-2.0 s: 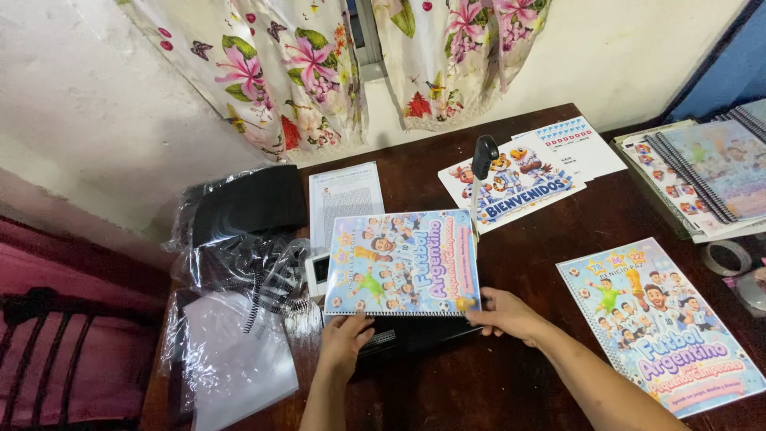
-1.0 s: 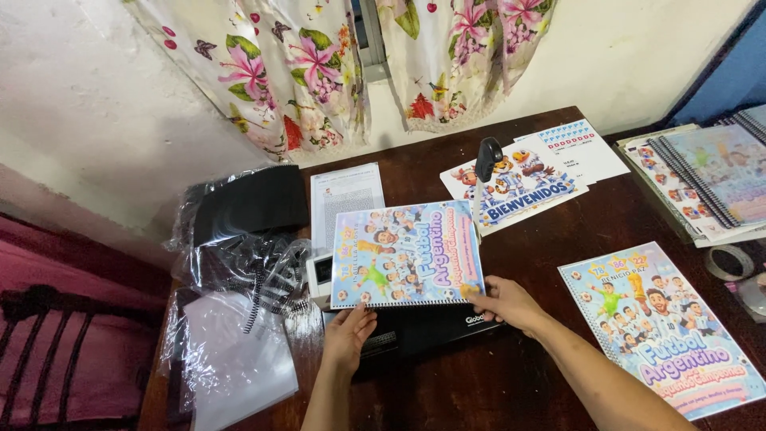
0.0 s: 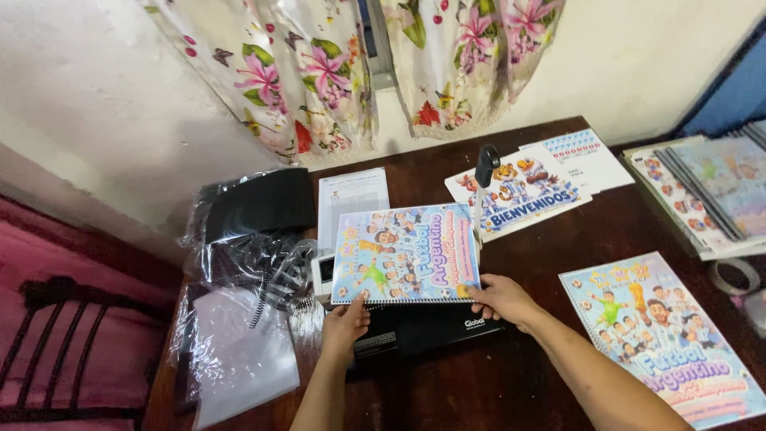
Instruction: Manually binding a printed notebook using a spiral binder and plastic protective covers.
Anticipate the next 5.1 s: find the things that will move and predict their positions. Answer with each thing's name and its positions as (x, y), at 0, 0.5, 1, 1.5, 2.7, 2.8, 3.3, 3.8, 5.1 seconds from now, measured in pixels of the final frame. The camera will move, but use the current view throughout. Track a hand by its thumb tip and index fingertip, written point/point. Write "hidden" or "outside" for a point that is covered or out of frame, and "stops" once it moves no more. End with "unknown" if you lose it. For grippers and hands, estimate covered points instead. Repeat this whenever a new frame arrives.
left hand: (361, 299)/(362, 309) (370, 297)/(372, 296) (375, 290)/(380, 288) (376, 290)/(382, 292) (371, 287)/(377, 296) (372, 288)/(374, 287) (368, 288)/(374, 292) (369, 290)/(374, 296) (361, 294)/(366, 292)
right hand: (470, 291)/(467, 291) (475, 286)/(479, 293) (490, 286)/(490, 284) (489, 283)/(489, 280) (489, 283)/(493, 292) (486, 293)/(487, 289) (491, 289)/(493, 283) (493, 286)/(497, 290) (490, 293)/(494, 278)

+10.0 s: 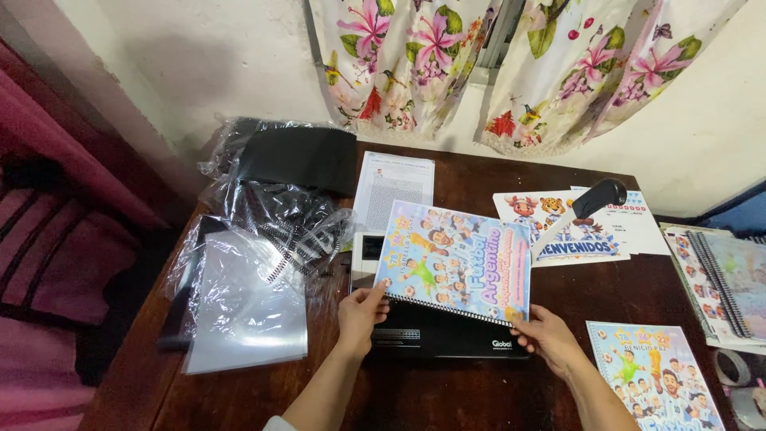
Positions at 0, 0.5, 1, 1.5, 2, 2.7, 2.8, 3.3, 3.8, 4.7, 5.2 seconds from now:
spiral-bound Futbol Argentino notebook: (454, 263) (453, 265) (451, 269) (448, 273) (454, 279) (446, 277) (445, 277) (451, 271) (496, 417) outside outside
left hand: (383, 286)/(383, 296) (390, 290)/(389, 297) (401, 304)/(401, 297) (370, 293)/(367, 291) (383, 303)/(372, 305) (381, 299)/(379, 300) (385, 301)/(382, 298) (407, 285)/(404, 275) (441, 353)/(440, 321) (457, 407)/(457, 382) (445, 389)/(444, 363)
right hand: (513, 317)/(513, 313) (509, 319)/(507, 326) (505, 336)/(510, 325) (502, 344)/(501, 333) (506, 339)/(503, 347) (515, 336)/(498, 339) (512, 333)/(495, 340) (498, 364)/(507, 342) (485, 347)/(492, 329) outside outside/(504, 364)

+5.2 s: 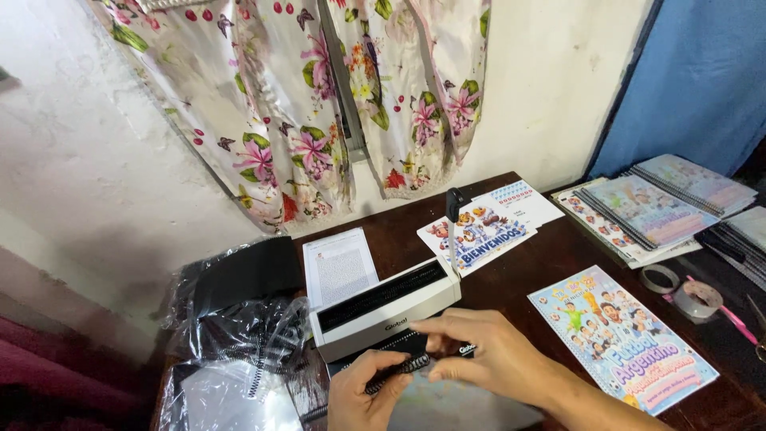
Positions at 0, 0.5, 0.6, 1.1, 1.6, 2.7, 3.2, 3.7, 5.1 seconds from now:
spiral-bound Futbol Argentino notebook: (440, 405) (418, 382) (424, 383) (425, 381) (436, 315) outside (738, 183) (632, 183) (632, 183)
unbound Futbol Argentino notebook pages: (620, 341) (620, 341) (620, 341) (620, 341) (620, 341) (620, 341) (620, 341) (620, 341) (589, 327)
left hand: (408, 375)/(401, 358) (409, 370)/(400, 357) (409, 370)/(399, 357) (401, 373)/(391, 355) (356, 301)/(347, 289) unknown
right hand: (431, 379)/(415, 329) (421, 363)/(421, 347) (422, 360)/(422, 345) (422, 358)/(424, 346) (595, 346)/(583, 268) outside (728, 230)/(738, 229) (658, 325)/(658, 321) (628, 351)/(623, 342)

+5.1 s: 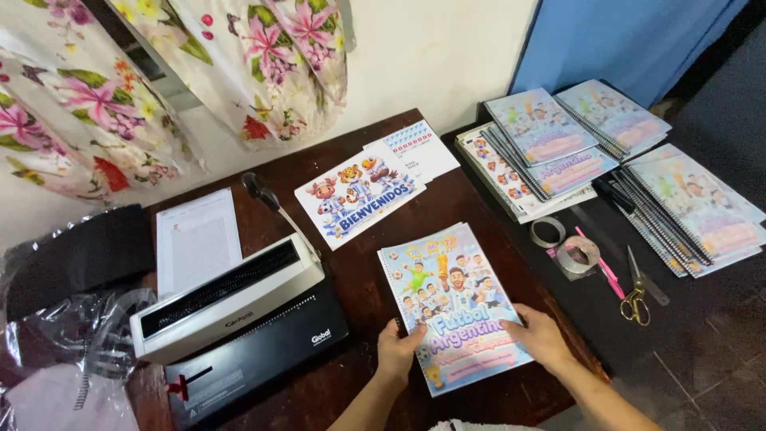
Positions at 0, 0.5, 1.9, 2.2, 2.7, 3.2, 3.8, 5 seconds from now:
unbound Futbol Argentino notebook pages: (456, 309) (448, 307) (411, 302) (297, 334) (265, 352) (392, 302) (426, 311) (353, 300)
clear plastic cover sheet: hidden hidden hidden (438, 306) (442, 303) (560, 260) (431, 308) (353, 300)
left hand: (422, 327)/(422, 320) (403, 340)/(389, 321) (370, 308)/(370, 298) (252, 348)/(247, 344) (232, 373)/(224, 361) (381, 296)/(377, 294) (364, 321)/(354, 314) (308, 304)/(281, 269)
right hand: (502, 323)/(501, 312) (495, 320)/(498, 305) (486, 290)/(483, 300) (467, 310)/(497, 293) (477, 304)/(488, 304) (609, 268)/(608, 262) (468, 295)/(470, 295) (405, 289)/(399, 276)

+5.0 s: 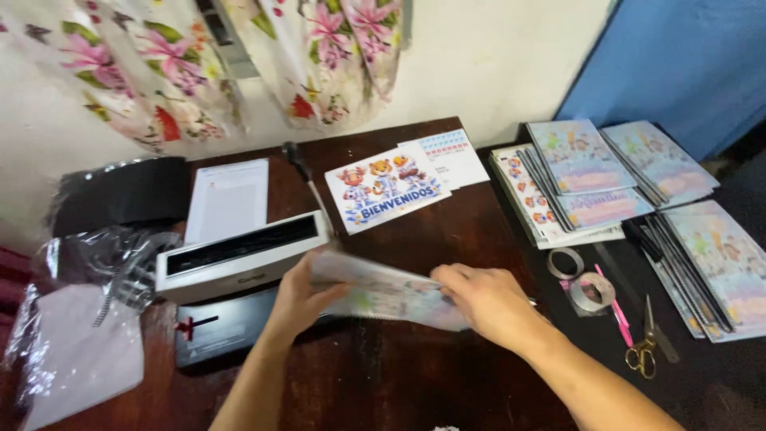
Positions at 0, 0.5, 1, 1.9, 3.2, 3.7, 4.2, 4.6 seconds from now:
unbound Futbol Argentino notebook pages: (389, 293) (283, 298) (258, 299) (227, 264) (197, 261) stops
clear plastic cover sheet: (389, 293) (277, 300) (251, 300) (224, 264) (197, 261) stops
black spiral binding coil: (105, 304) (105, 304) (105, 304) (105, 304) (109, 336) (4, 303) (152, 407) (226, 396)
left hand: (343, 288)/(324, 250) (230, 308)/(228, 295) (230, 308)/(227, 296) (196, 285)/(184, 264) (108, 341)/(105, 336) (35, 307)/(20, 295) (168, 418)/(164, 396) (231, 396)/(234, 386)
right hand: (443, 293)/(440, 280) (362, 302)/(362, 286) (327, 309)/(331, 299) (301, 286)/(309, 275) (407, 329)/(411, 331) unknown

